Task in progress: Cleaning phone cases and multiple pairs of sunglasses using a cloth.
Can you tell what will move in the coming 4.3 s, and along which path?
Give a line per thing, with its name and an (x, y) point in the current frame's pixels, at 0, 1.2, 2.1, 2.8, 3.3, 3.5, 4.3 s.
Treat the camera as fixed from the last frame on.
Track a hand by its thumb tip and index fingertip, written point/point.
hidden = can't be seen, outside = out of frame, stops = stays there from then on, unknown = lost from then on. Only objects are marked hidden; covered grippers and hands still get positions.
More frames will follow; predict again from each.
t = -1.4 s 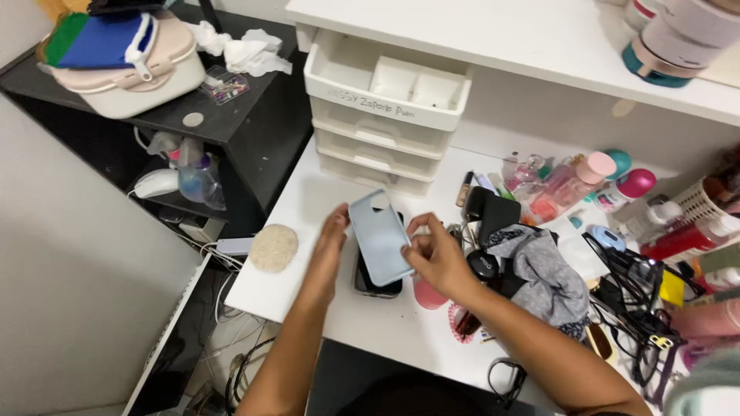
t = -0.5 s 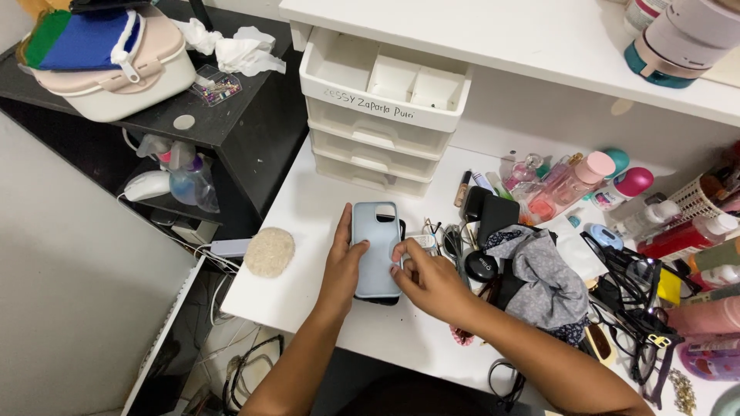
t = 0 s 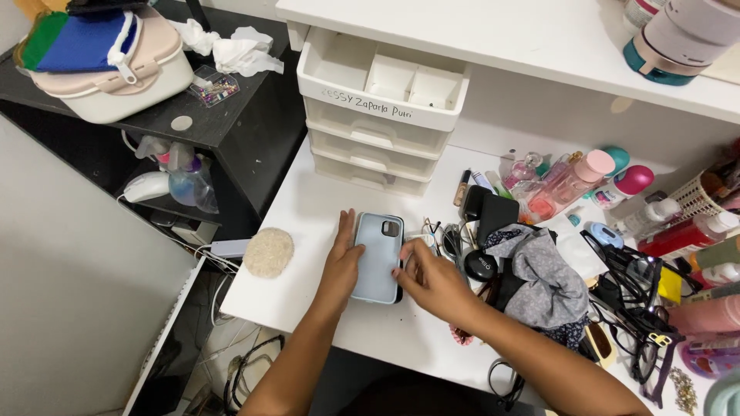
light blue phone case: (377, 258) (378, 257) (372, 260) (391, 266) (392, 270) (388, 264) (394, 258)
stack of phone cases: (380, 266) (384, 264) (383, 263) (401, 252) (402, 252) (396, 246) (397, 241)
left hand: (359, 247)/(352, 210) (371, 258)/(359, 225) (367, 263)/(346, 232) (383, 271)/(351, 220) (397, 276)/(362, 221) (383, 270)/(350, 212) (384, 285)/(353, 212)
right hand: (393, 276)/(401, 259) (388, 268)/(395, 225) (383, 272)/(400, 217) (399, 272)/(404, 224) (404, 273)/(420, 206) (404, 273)/(408, 209) (406, 272)/(410, 211)

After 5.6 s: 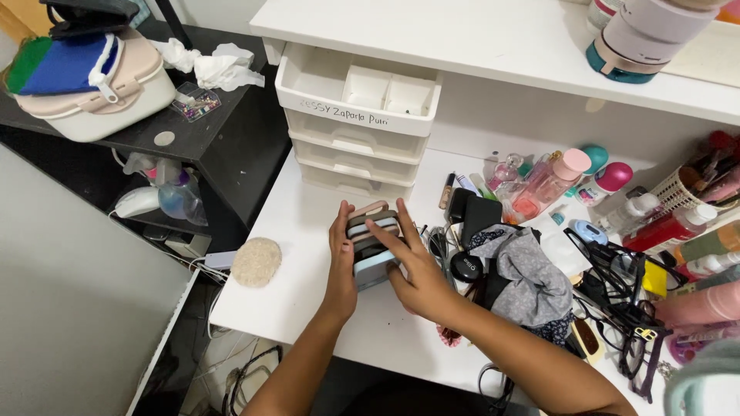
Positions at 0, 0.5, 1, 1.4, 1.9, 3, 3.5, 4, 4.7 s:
light blue phone case: (376, 269) (376, 261) (378, 266) (375, 266) (370, 262) (464, 225) (504, 209) (545, 155) (568, 96)
stack of phone cases: (373, 245) (372, 239) (372, 245) (372, 244) (368, 243) (464, 217) (510, 204) (586, 158) (624, 24)
left hand: (344, 241)/(343, 203) (358, 264)/(336, 216) (340, 265)/(330, 220) (371, 282)/(334, 219) (368, 280)/(351, 233) (471, 265)/(450, 206) (503, 237)/(496, 214) (562, 193)/(506, 136) (562, 42)/(539, 2)
right hand: (396, 271)/(365, 228) (399, 271)/(407, 202) (389, 275)/(394, 214) (388, 268)/(394, 216) (381, 272)/(378, 229) (471, 263)/(474, 229) (518, 261)/(548, 221) (568, 214)/(639, 191) (607, 107)/(654, 47)

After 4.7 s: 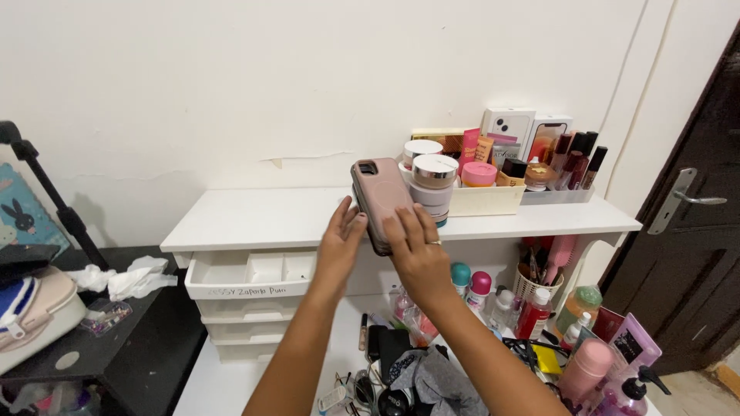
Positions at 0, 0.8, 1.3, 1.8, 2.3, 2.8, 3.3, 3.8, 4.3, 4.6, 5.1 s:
light blue phone case: (376, 244) (370, 203) (382, 194) (381, 188) (376, 188) (378, 183) (380, 184) (381, 180) (378, 179) (380, 180) (381, 190)
left hand: (362, 217)/(348, 198) (368, 218)/(357, 195) (372, 196)/(356, 168) (365, 182)/(356, 169) (351, 181)/(355, 180) (359, 172)/(360, 174) (356, 173)/(368, 179) (346, 175)/(361, 176) (343, 173)/(354, 174) (346, 172)/(365, 172) (342, 177)/(346, 165)
right hand: (395, 245)/(390, 217) (388, 237)/(416, 210) (398, 211)/(413, 203) (388, 232)/(404, 212) (381, 231)/(403, 207) (389, 231)/(397, 205) (392, 237)/(399, 207) (401, 238)/(406, 212) (395, 246)/(394, 226) (393, 248)/(393, 221) (389, 259)/(394, 221)

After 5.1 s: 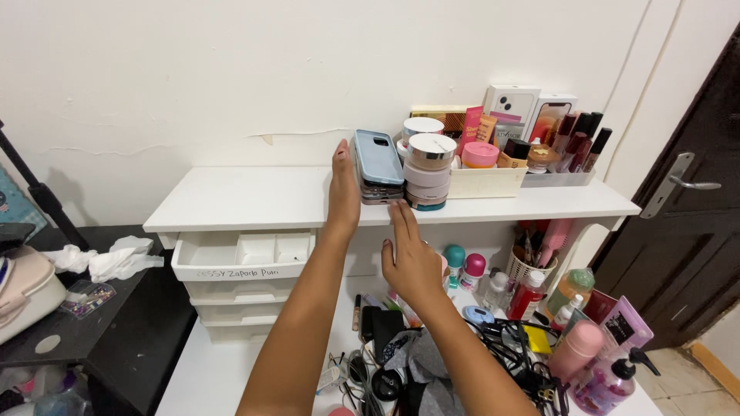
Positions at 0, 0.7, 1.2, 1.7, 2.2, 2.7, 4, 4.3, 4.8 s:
grey cloth: (419, 364) (419, 364) (419, 364) (475, 376) (470, 369) (422, 379) (405, 373) (418, 374) (447, 366)
round pink container: hidden outside outside outside outside (384, 401) hidden hidden (339, 330)
left hand: (339, 153)/(343, 141) (407, 322)/(400, 288) (342, 378)/(337, 355) (338, 399)/(328, 369) outside/(338, 415) outside/(385, 377) (369, 372)/(392, 361) (384, 378)/(405, 376) (347, 339)/(330, 310)
right hand: (388, 244)/(394, 204) (410, 321)/(410, 274) (429, 383)/(447, 346) (511, 325)/(478, 308) (476, 331)/(473, 318) (416, 388)/(411, 363) (400, 415)/(393, 388) (408, 399)/(416, 388) (449, 344)/(450, 339)

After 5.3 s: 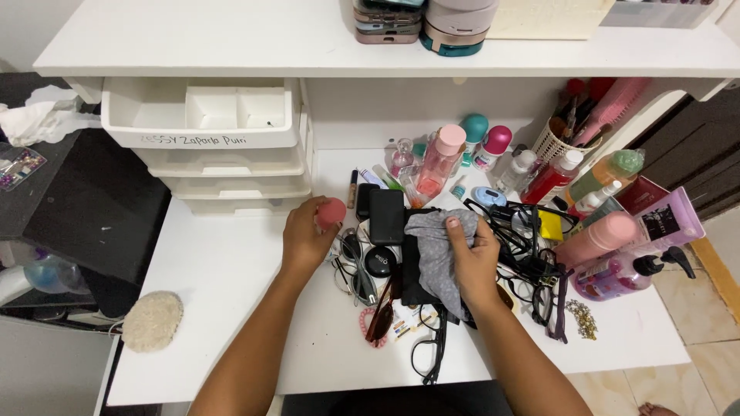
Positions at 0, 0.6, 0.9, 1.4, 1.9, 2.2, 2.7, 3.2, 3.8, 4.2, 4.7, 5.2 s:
grey cloth: (439, 252) (426, 273) (436, 274) (447, 276) (428, 279) (438, 281) stops
concealer tube with black cap: (353, 188) (353, 188) (354, 167) (362, 174) (414, 192) (459, 210) (585, 199) (673, 137) outside outside outside outside
left hand: (340, 227)/(326, 200) (359, 192)/(360, 194) (354, 177)/(352, 173) (364, 179)/(359, 159) (417, 202)/(413, 185) (463, 219)/(457, 198) (586, 209)/(588, 179) (672, 163)/(676, 116) (734, 35)/outside (727, 58)/(714, 2) (677, 68)/(656, 41) (664, 78)/(652, 52)
right hand: (454, 221)/(451, 219) (408, 253)/(406, 258) (405, 257)/(407, 258) (395, 272)/(404, 264) (406, 261)/(416, 230) (454, 237)/(466, 228) (576, 220)/(594, 217) (658, 159)/(687, 137) (710, 23)/outside outside outside outside

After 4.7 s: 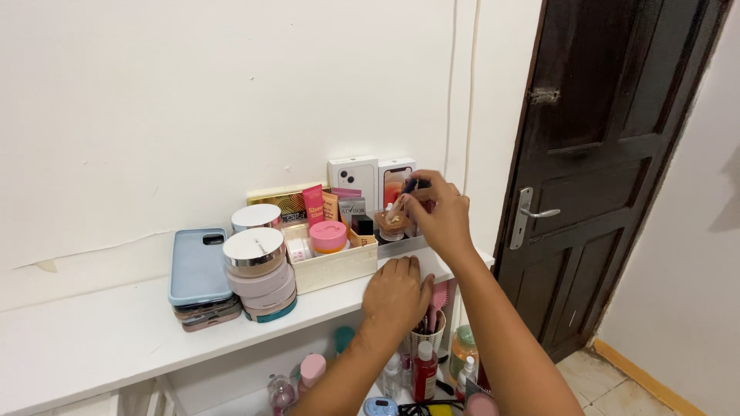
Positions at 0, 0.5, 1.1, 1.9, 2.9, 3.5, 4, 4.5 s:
concealer tube with black cap: (401, 199) (380, 219) (379, 210) (376, 210) (370, 225) hidden hidden hidden
left hand: (430, 279)/(412, 262) (430, 284)/(415, 268) (428, 286)/(415, 268) (423, 293)/(415, 270) (425, 336)/(428, 313) outside outside outside
right hand: (406, 196)/(415, 176) (378, 220)/(380, 204) (375, 209)/(377, 197) (377, 211)/(378, 201) (409, 269)/(410, 262) outside outside outside

